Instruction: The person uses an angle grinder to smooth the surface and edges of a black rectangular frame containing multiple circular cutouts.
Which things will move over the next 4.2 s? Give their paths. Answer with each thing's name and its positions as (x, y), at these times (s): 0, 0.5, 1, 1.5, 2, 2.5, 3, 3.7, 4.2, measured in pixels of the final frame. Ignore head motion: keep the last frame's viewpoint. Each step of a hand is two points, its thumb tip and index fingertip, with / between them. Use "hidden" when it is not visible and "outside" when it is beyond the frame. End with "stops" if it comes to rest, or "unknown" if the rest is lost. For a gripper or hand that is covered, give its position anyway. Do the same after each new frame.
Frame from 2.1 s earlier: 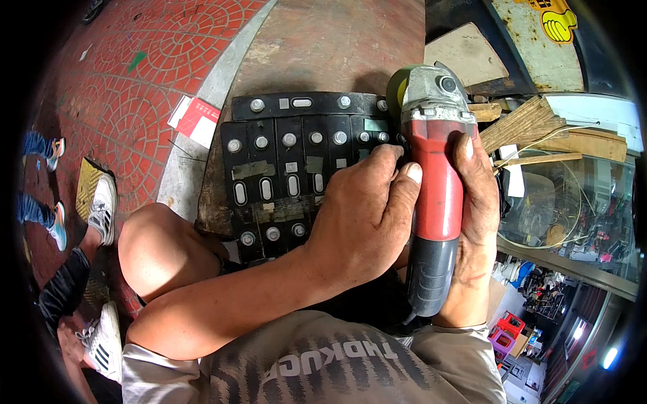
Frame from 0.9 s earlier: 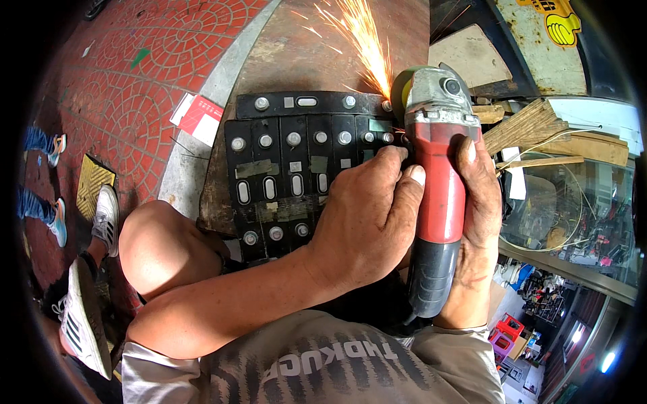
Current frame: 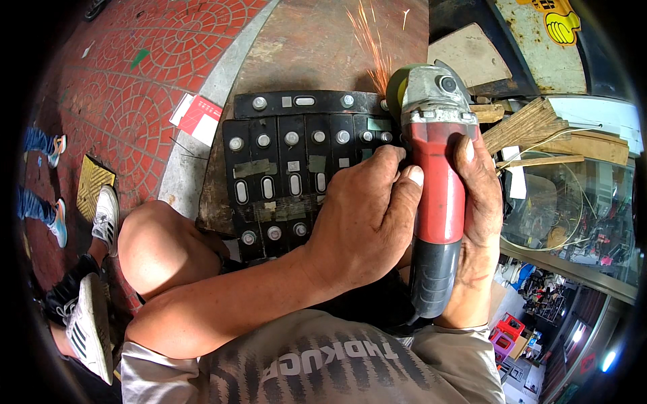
left hand: (415, 172)/(407, 176) (417, 177)/(407, 179) (417, 180)/(406, 179) (419, 179)/(406, 182) (414, 179)/(405, 183) (415, 185)/(407, 181) stops
right hand: (467, 137)/(448, 93) (471, 146)/(449, 101) (469, 146)/(447, 95) (471, 152)/(451, 102) (469, 153)/(448, 100) (466, 165)/(453, 105) (463, 164)/(452, 105) (464, 161)/(450, 103) (475, 157)/(452, 105)

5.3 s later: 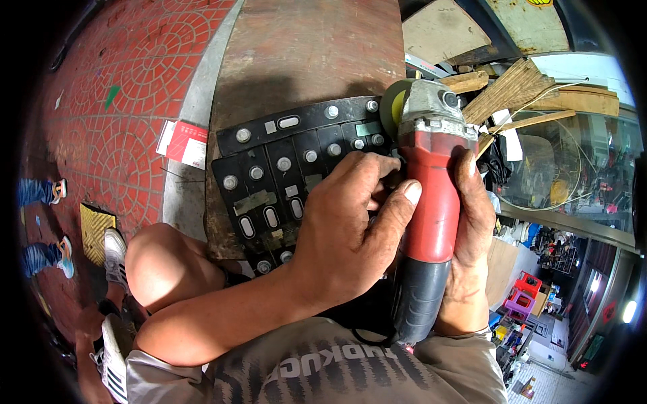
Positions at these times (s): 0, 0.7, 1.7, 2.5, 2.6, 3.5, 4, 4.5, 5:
right hand: (481, 152)/(437, 128) (471, 147)/(436, 124) (476, 149)/(435, 125) (475, 147)/(432, 125) (475, 147)/(432, 124) (474, 149)/(433, 128) (473, 144)/(435, 122) stops

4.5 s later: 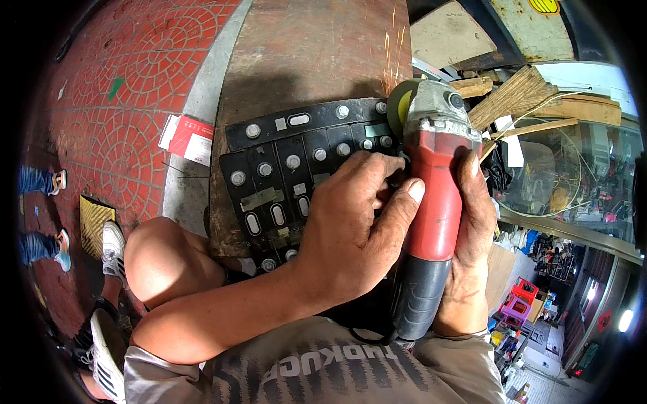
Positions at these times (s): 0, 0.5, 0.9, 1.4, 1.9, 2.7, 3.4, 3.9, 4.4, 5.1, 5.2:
red and black angle grinder: (436, 205) (435, 204) (437, 204) (439, 205) (436, 201) (455, 176) (465, 161) (462, 158) stops
left hand: (416, 189)/(404, 177) (415, 189)/(405, 176) (418, 189)/(405, 177) (418, 193)/(405, 175) (417, 190)/(405, 173) (441, 197)/(420, 149) (457, 185)/(425, 144) (452, 179)/(421, 143) stops
right hand: (479, 151)/(442, 128) (475, 149)/(441, 122) (472, 151)/(444, 121) (483, 149)/(442, 124) (470, 151)/(445, 112) (485, 143)/(449, 81) (489, 122)/(445, 75) (481, 119)/(435, 75) (480, 119)/(431, 74) (479, 121)/(430, 69) (479, 121)/(429, 68)

